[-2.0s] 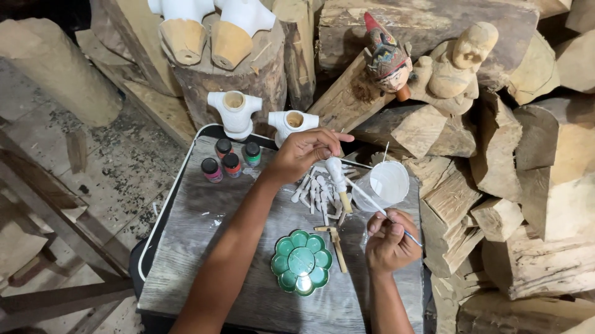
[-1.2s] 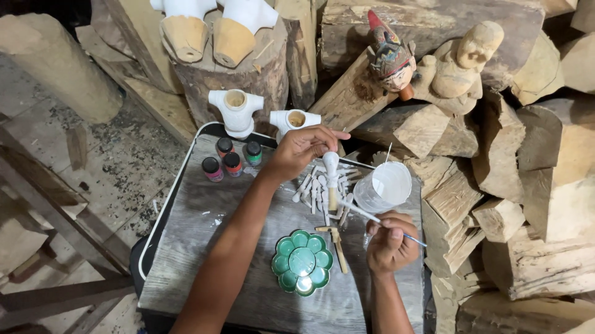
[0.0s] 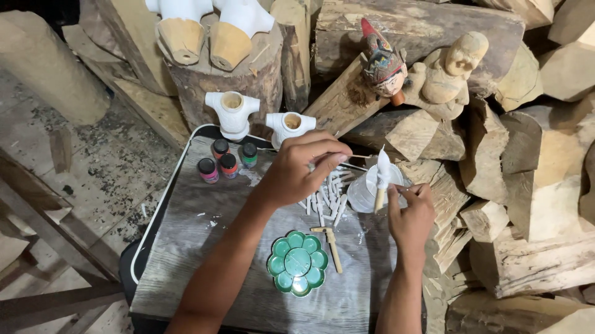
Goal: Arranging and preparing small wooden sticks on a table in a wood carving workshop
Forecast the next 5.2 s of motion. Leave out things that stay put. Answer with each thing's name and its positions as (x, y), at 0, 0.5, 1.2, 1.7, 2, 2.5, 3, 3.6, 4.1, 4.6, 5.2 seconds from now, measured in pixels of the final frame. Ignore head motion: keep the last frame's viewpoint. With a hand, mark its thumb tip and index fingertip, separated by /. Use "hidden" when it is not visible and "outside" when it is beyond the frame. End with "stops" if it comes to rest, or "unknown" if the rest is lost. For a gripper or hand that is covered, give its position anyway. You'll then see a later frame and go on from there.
thin blue-handled paintbrush: (402, 188) (420, 198) (372, 213) (368, 211) (365, 209) (366, 204) (365, 210) (365, 202) (362, 210) (368, 208) (360, 212)
wooden puppet arm on a thin rod: (382, 179) (341, 169) (339, 167) stops
left hand: (345, 151)/(353, 155) (320, 149)/(309, 164) (318, 142)/(305, 158) (318, 139)/(312, 151) (317, 138)/(314, 147) (321, 137)/(309, 154) (319, 139)/(310, 153) (321, 142)/(309, 155) (320, 139)/(305, 157) stops
right hand: (392, 187)/(395, 188) (431, 205)/(423, 201) (381, 223)/(372, 214) (375, 216)/(365, 210) (368, 216)/(359, 211) (369, 213)/(361, 206) (366, 214)/(358, 210) (370, 213)/(362, 205) (363, 213)/(355, 210) (373, 218)/(365, 211) (356, 213)/(352, 208)

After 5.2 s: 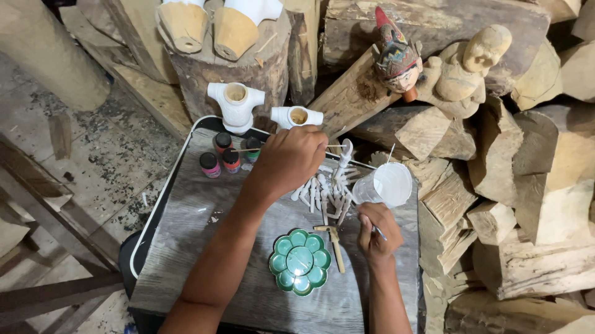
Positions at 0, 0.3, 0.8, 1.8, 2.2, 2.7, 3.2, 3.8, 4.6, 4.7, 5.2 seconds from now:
thin blue-handled paintbrush: (366, 213) (368, 204) (371, 205) (371, 207) (417, 207) (410, 189) (428, 211) (390, 219) stops
wooden puppet arm on a thin rod: (344, 162) (343, 162) (344, 161) (346, 160) (348, 172) (355, 180) (355, 164) (355, 173) stops
left hand: (324, 136)/(310, 156) (324, 135)/(309, 155) (327, 136)/(310, 154) (324, 136)/(321, 147) (324, 157)/(321, 162) (332, 146)/(334, 155) (331, 128)/(336, 141) (329, 135)/(334, 146) (324, 138)/(337, 142) stops
right hand: (362, 214)/(358, 209) (373, 215)/(366, 206) (375, 213)/(367, 205) (379, 212)/(368, 207) (424, 217)/(414, 209) (401, 188)/(401, 185) (444, 227)/(435, 214) (404, 238)/(395, 225) (409, 238)/(401, 225) (406, 237)/(397, 223) (404, 235)/(395, 222)

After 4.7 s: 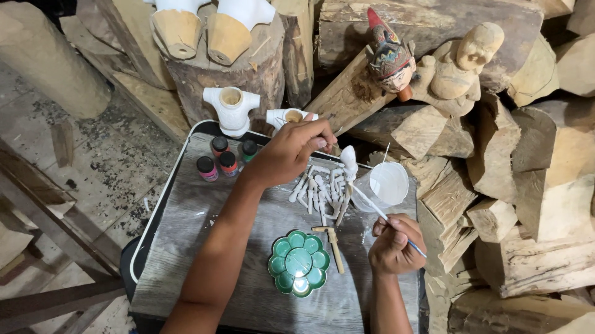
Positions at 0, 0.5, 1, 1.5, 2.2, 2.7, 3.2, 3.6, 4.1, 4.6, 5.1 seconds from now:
thin blue-handled paintbrush: (387, 219) (386, 217) (390, 212) (384, 224) (419, 196) (429, 202) (382, 222) (382, 226) (385, 223) (383, 224) (388, 230)
wooden puppet arm on a thin rod: (350, 173) (351, 171) (351, 171) (345, 171) (350, 167) (350, 159) (354, 166) (355, 168) (356, 171) (353, 168) (349, 167)
left hand: (319, 139)/(330, 144) (317, 139)/(328, 145) (316, 140)/(328, 145) (314, 141)/(328, 145) (329, 130)/(329, 142) (322, 127)/(328, 138) (326, 134)/(332, 143) stops
right hand: (402, 236)/(393, 223) (401, 234)/(391, 221) (402, 232)/(395, 219) (397, 235)/(383, 225) (426, 195)/(419, 198) (437, 205)/(428, 200) (394, 246)/(388, 228) (394, 246)/(387, 229) (395, 243)/(389, 225) (396, 242)/(385, 226) (401, 248)/(389, 233)

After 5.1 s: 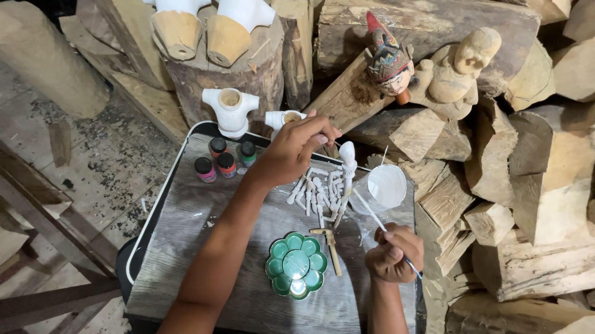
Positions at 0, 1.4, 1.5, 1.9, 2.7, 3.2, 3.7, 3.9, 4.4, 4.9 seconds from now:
thin blue-handled paintbrush: (387, 232) (386, 233) (387, 229) (386, 224) (403, 219) (412, 206) (420, 200) (416, 197) (403, 191) (416, 195)
wooden puppet arm on a thin rod: (349, 169) (347, 171) (349, 172) (351, 174) (363, 173) (361, 180) (321, 203) (323, 206) (323, 201) (320, 201)
left hand: (322, 135)/(329, 144) (318, 136)/(328, 146) (325, 135)/(331, 145) (322, 138)/(340, 145) (319, 147)/(331, 157) (339, 157)/(337, 164) (316, 190)/(315, 195) (308, 192)/(307, 196) (298, 187)/(301, 187) (303, 183)/(307, 188)
right hand: (399, 251)/(387, 236) (398, 254)/(388, 240) (397, 248)/(389, 232) (398, 244)/(388, 228) (414, 237)/(406, 223) (424, 220)/(415, 210) (429, 205)/(420, 200) (422, 192)/(418, 191) (394, 188)/(398, 196) (424, 190)/(418, 193)

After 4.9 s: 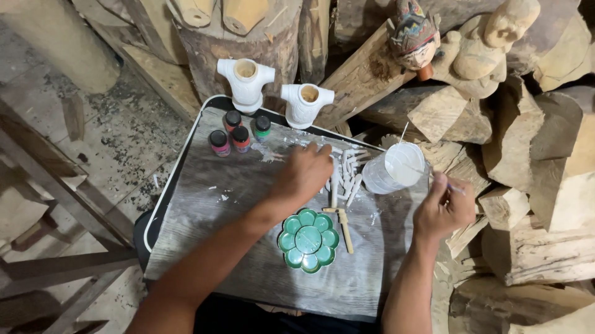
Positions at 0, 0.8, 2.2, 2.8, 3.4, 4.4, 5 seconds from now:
thin blue-handled paintbrush: (434, 178) (377, 191) (359, 188) (359, 188) (374, 198) (368, 188) (359, 186)
wooden puppet arm on a thin rod: (335, 182) (342, 188) (344, 188) (344, 189) (339, 194) (328, 185) (328, 186)
left hand: (318, 163)/(322, 169) (329, 161)/(333, 167) (342, 155)/(342, 165) (340, 154)/(341, 161) (336, 151)/(338, 161) (309, 189)/(303, 191) (307, 174)/(292, 183)
right hand: (442, 172)/(436, 176) (375, 187)/(370, 190) (352, 183)/(351, 185) (353, 187)/(351, 191) (366, 197)/(361, 199) (382, 184)/(373, 189) (368, 179)/(360, 182)

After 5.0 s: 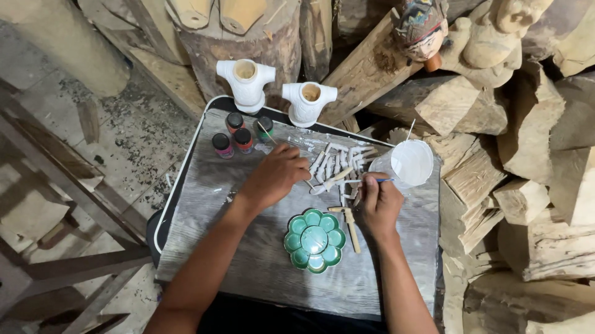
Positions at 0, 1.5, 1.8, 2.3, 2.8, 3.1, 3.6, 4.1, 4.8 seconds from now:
thin blue-handled paintbrush: (363, 181) (362, 181) (363, 182) (363, 184) (365, 181) (364, 181) (370, 183) (378, 182) (370, 186)
left hand: (309, 170)/(294, 180) (307, 162)/(307, 176) (307, 164)/(308, 175) (305, 163)/(310, 175) (312, 167)/(309, 177) (311, 167)/(308, 179) stops

